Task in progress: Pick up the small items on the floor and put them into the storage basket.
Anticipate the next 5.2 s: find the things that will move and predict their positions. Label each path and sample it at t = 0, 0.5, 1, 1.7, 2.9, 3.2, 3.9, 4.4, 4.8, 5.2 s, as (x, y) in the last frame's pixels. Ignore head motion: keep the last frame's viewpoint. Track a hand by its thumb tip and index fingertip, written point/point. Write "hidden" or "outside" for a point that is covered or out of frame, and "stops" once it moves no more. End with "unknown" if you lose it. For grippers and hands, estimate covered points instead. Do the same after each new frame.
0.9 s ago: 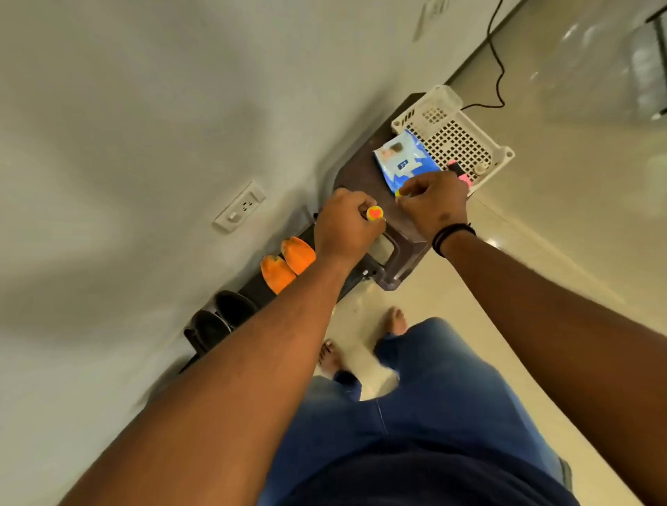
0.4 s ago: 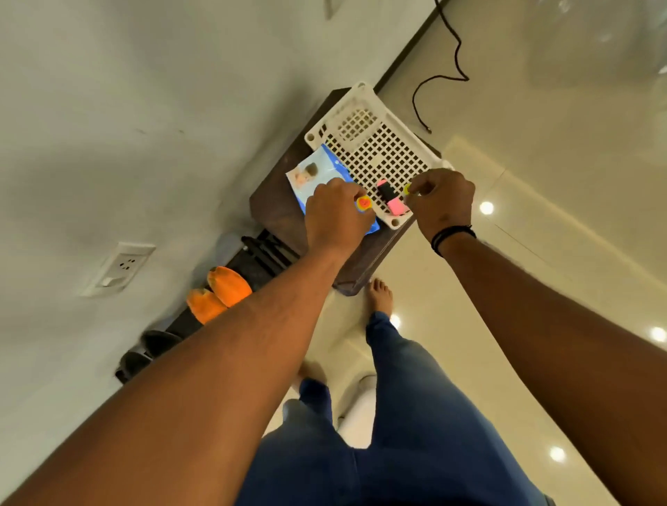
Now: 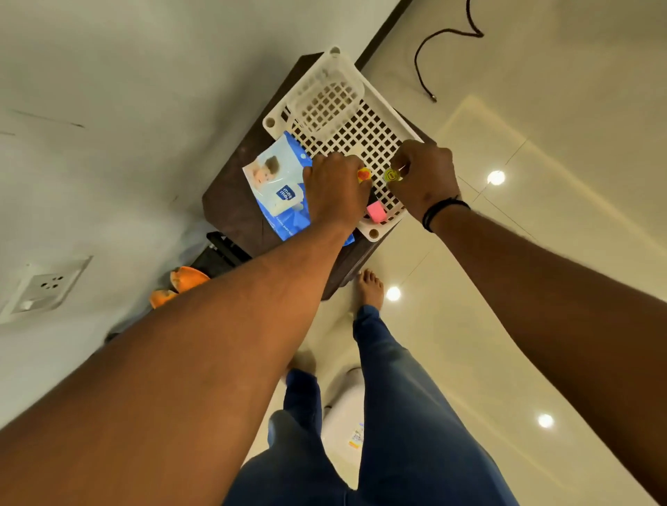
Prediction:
orange stamp with heart top: (363, 175) (372, 162) stops
small teal stamp: hidden hidden hidden (131, 446) (131, 446) (131, 446) (141, 449) (147, 451) (118, 480) outside
small key with dark head: hidden hidden hidden (145, 453) (145, 453) (145, 453) hidden hidden (128, 488) outside
left hand: (366, 173)/(360, 161) (372, 166)/(365, 155) (359, 165)/(347, 150) outside outside (139, 482)/(140, 476) (144, 457)/(143, 454) (149, 458)/(148, 458) (124, 487)/(125, 494) outside
right hand: (403, 184)/(395, 172) (396, 178)/(392, 167) (378, 182)/(380, 160) outside outside (131, 476)/(124, 471) (140, 451)/(139, 449) (147, 454)/(141, 452) (115, 483)/(112, 479) outside

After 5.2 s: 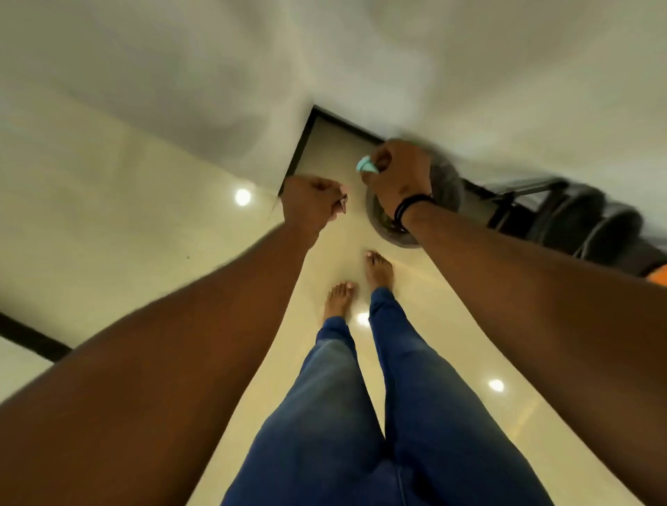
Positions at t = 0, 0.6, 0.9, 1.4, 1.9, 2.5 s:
small teal stamp: (366, 165) outside outside outside outside outside
small key with dark head: (343, 202) outside outside outside outside outside
left hand: (347, 191)/(347, 195) outside outside outside outside outside
right hand: (371, 167)/(379, 161) outside outside outside outside outside

